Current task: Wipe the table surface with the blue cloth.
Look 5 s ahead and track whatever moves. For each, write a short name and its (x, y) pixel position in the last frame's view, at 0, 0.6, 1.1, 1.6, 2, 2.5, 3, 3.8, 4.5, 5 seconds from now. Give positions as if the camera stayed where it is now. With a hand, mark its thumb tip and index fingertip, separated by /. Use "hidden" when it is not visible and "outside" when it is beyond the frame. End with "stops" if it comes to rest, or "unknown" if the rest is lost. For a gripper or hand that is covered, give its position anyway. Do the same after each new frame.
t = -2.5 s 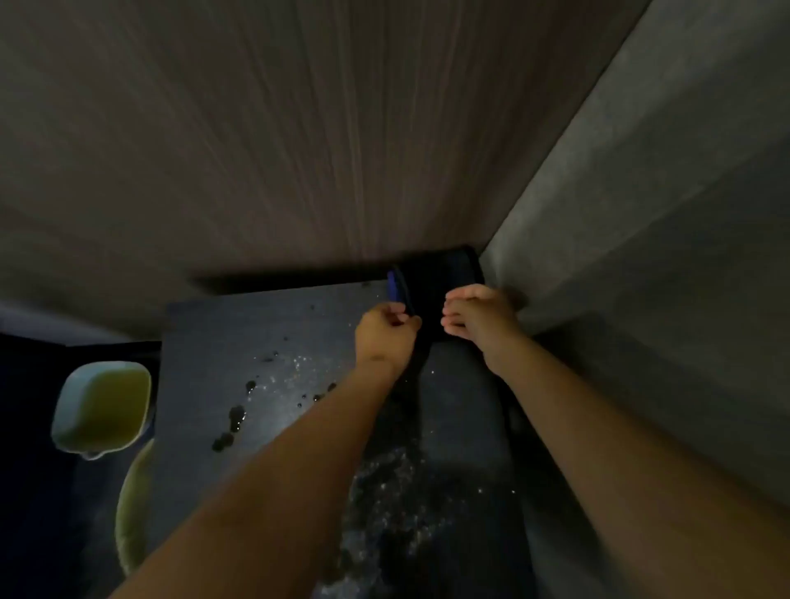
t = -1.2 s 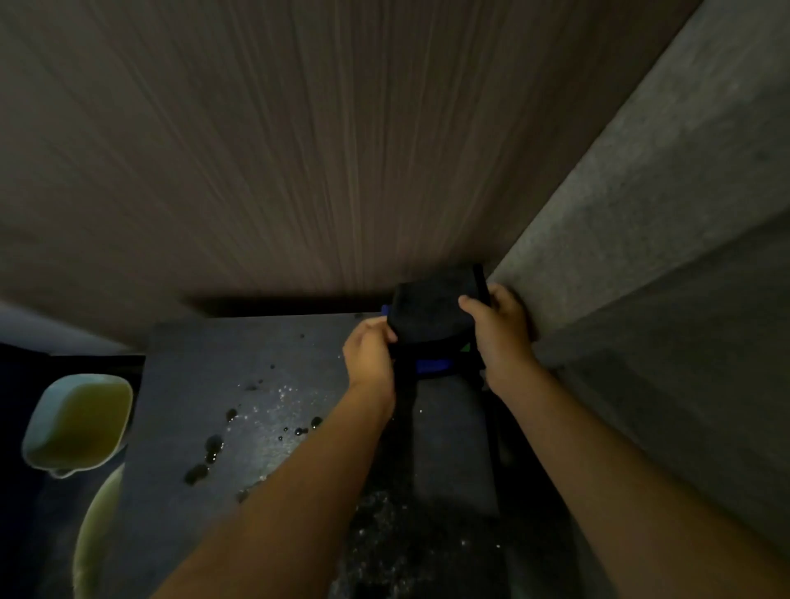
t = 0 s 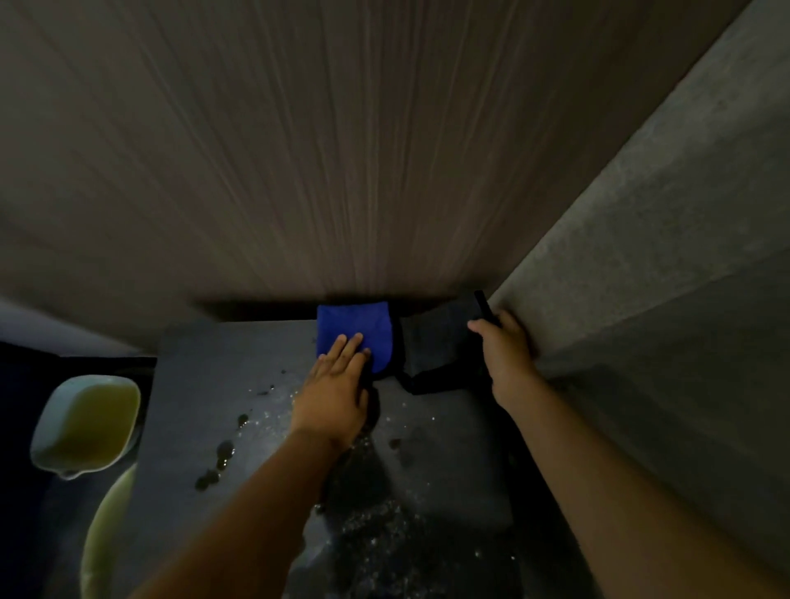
folded blue cloth: (355, 336) (353, 334) (360, 343) (336, 341) (275, 340) (191, 344) (171, 346) (164, 393) (210, 394) (289, 388)
folded black cloth: (444, 338) (459, 347) stops
left hand: (369, 379)/(366, 331) (388, 375)/(374, 323) (387, 397)/(378, 339) (361, 392)/(349, 339) (302, 380)/(291, 334) (215, 379)/(211, 336) (195, 380)/(190, 333) (198, 450)/(185, 383) (244, 449)/(233, 382) (319, 449)/(313, 380)
right hand: (467, 322)/(469, 310) (371, 370)/(363, 313) (386, 395)/(373, 333) (353, 393)/(346, 334) (289, 383)/(286, 333) (207, 384)/(210, 336) (189, 391)/(192, 337) (190, 453)/(191, 383) (241, 444)/(233, 381) (319, 446)/(307, 381)

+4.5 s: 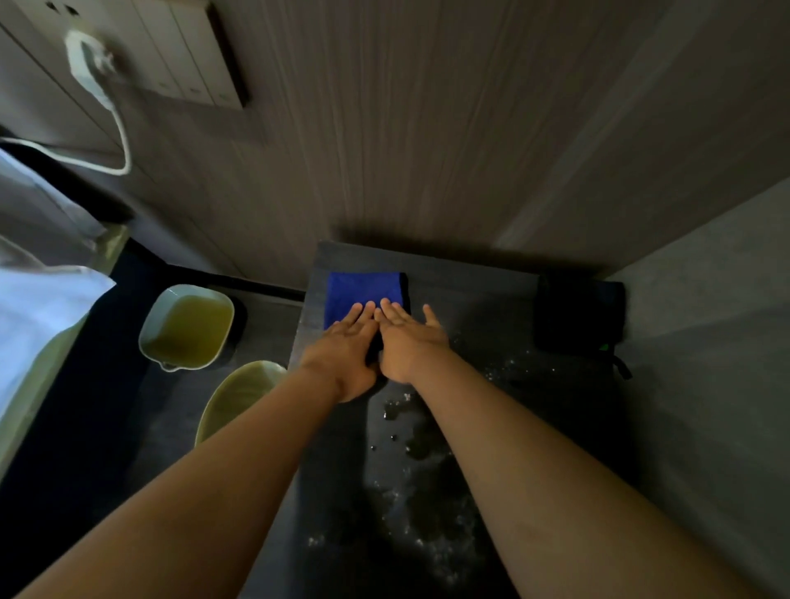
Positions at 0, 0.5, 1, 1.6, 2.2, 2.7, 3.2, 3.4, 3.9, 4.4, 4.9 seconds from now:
folded blue cloth: (365, 304) (433, 312) (491, 325) (492, 326) (505, 369) (575, 385) (585, 388) (585, 386) (503, 379) (446, 373) (399, 364)
left hand: (389, 357)/(381, 298) (452, 371)/(449, 312) (510, 384)/(507, 325) (511, 388)/(507, 326) (528, 431)/(522, 371) (602, 449)/(592, 390) (603, 460)/(599, 395) (596, 462)/(596, 394) (522, 461)/(514, 385) (469, 452)/(459, 376) (413, 437)/(410, 368)
right hand: (381, 354)/(375, 300) (451, 369)/(441, 312) (504, 382)/(498, 327) (505, 381)/(497, 326) (519, 431)/(513, 371) (593, 444)/(584, 386) (597, 448)/(592, 387) (585, 449)/(588, 386) (509, 447)/(506, 381) (452, 439)/(450, 378) (409, 429)/(401, 375)

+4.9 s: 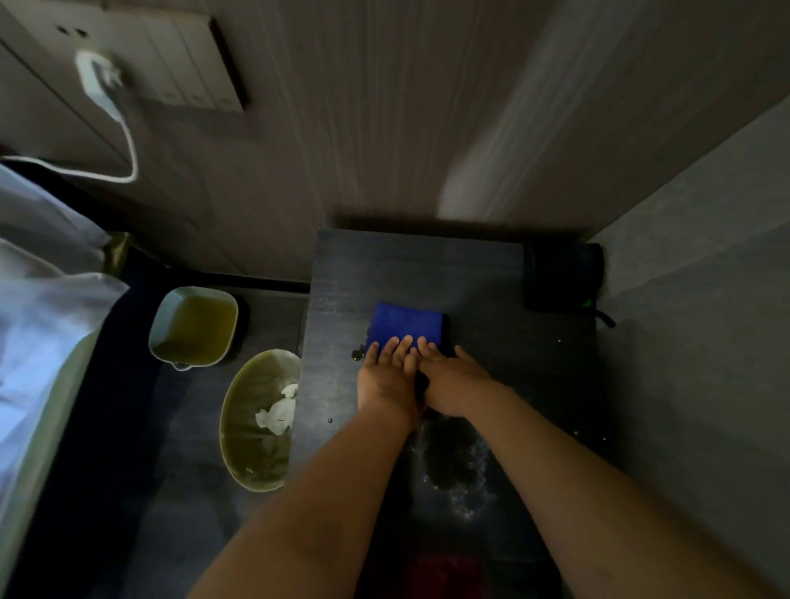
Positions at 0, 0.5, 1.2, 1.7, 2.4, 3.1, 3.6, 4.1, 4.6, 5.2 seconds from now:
folded blue cloth: (405, 335) (355, 333) (316, 339) (316, 363) (325, 377) (429, 378) (506, 372) (543, 347) (559, 369) (575, 424)
left hand: (424, 397)/(415, 338) (380, 387)/(367, 333) (355, 402)/(329, 336) (355, 431)/(329, 360) (360, 448)/(342, 375) (464, 448)/(444, 378) (545, 442)/(521, 372) (577, 410)/(557, 348) (594, 443)/(574, 372) (605, 518)/(593, 433)
right hand: (420, 389)/(408, 345) (372, 386)/(362, 341) (338, 389)/(323, 341) (342, 418)/(325, 365) (351, 434)/(335, 376) (462, 431)/(438, 379) (537, 418)/(513, 374) (572, 391)/(549, 350) (587, 417)/(563, 369) (612, 478)/(584, 423)

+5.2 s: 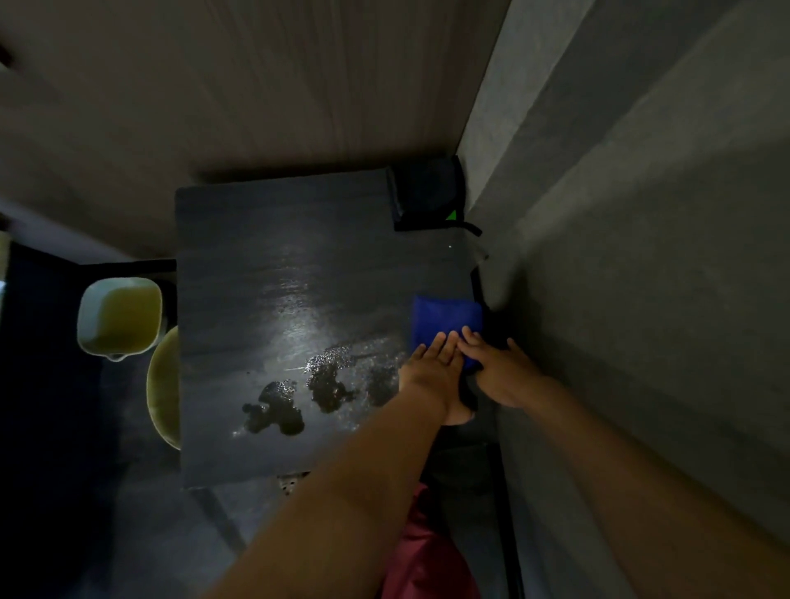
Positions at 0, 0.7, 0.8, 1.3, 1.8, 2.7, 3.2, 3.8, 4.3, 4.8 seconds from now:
folded blue cloth: (446, 331) (447, 340) (439, 341) (380, 352) (293, 360) (200, 368) (202, 372) (231, 409) (320, 399) (386, 390)
left hand: (472, 407)/(464, 336) (469, 402)/(455, 341) (461, 402)/(446, 342) (399, 405)/(387, 350) (311, 405)/(300, 355) (228, 419)/(210, 363) (238, 430)/(218, 367) (270, 469)/(253, 401) (361, 463)/(341, 394) (427, 459)/(407, 389)
right hand: (477, 371)/(456, 329) (460, 386)/(451, 339) (453, 387)/(443, 340) (398, 397)/(386, 350) (308, 405)/(302, 359) (220, 416)/(213, 365) (226, 422)/(216, 369) (253, 450)/(249, 403) (348, 453)/(331, 396) (414, 448)/(395, 390)

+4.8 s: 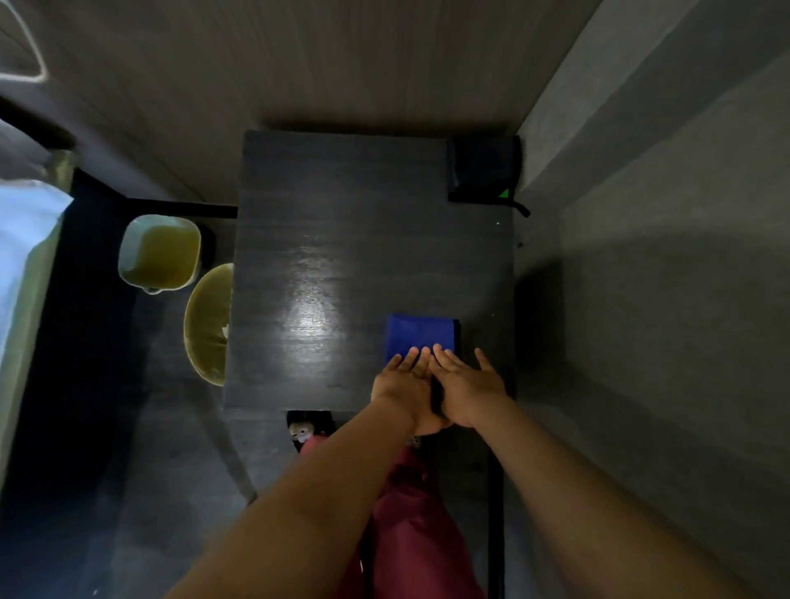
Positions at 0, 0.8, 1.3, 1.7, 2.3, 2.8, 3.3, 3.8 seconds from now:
folded blue cloth: (420, 347) (477, 350) (492, 357) (493, 378) (488, 383) (431, 391) (367, 384) (287, 376)
left hand: (452, 414)/(439, 350) (508, 418)/(493, 354) (517, 428)/(506, 360) (513, 455)/(504, 385) (489, 440)/(491, 392) (430, 447)/(436, 397) (359, 436)/(370, 383) (282, 432)/(292, 382)
right hand: (440, 403)/(427, 350) (497, 402)/(485, 352) (503, 416)/(498, 356) (501, 443)/(499, 379) (497, 441)/(494, 391) (438, 445)/(436, 396) (377, 437)/(374, 387) (295, 427)/(297, 381)

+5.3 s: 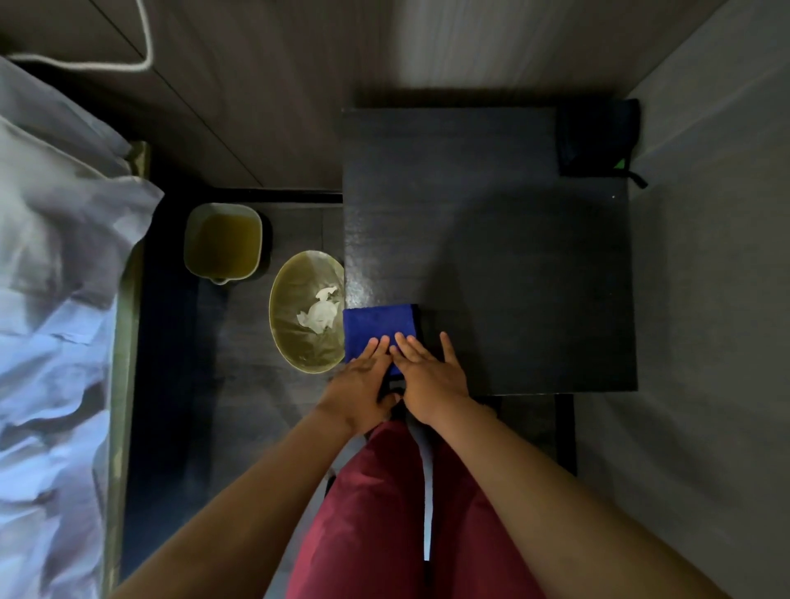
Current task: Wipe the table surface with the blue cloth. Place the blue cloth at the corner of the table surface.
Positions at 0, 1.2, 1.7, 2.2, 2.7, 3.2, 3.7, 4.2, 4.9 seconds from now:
folded blue cloth: (380, 337) (493, 252) (528, 223) (547, 212) (544, 215) (598, 152) (618, 106) (607, 123) (604, 126)
left hand: (398, 388)/(388, 333) (507, 298)/(503, 251) (548, 272)/(538, 225) (511, 219)/(509, 221) (513, 218)/(506, 228) (565, 173)/(565, 183) (599, 122)/(603, 130) (556, 142)/(552, 153) (568, 137)/(565, 159)
right hand: (396, 382)/(391, 337) (508, 296)/(497, 257) (545, 260)/(530, 229) (582, 196)/(572, 182) (582, 183)/(575, 177) (645, 109)/(647, 103) (673, 44)/(662, 43) (660, 73)/(645, 79) (649, 79)/(637, 83)

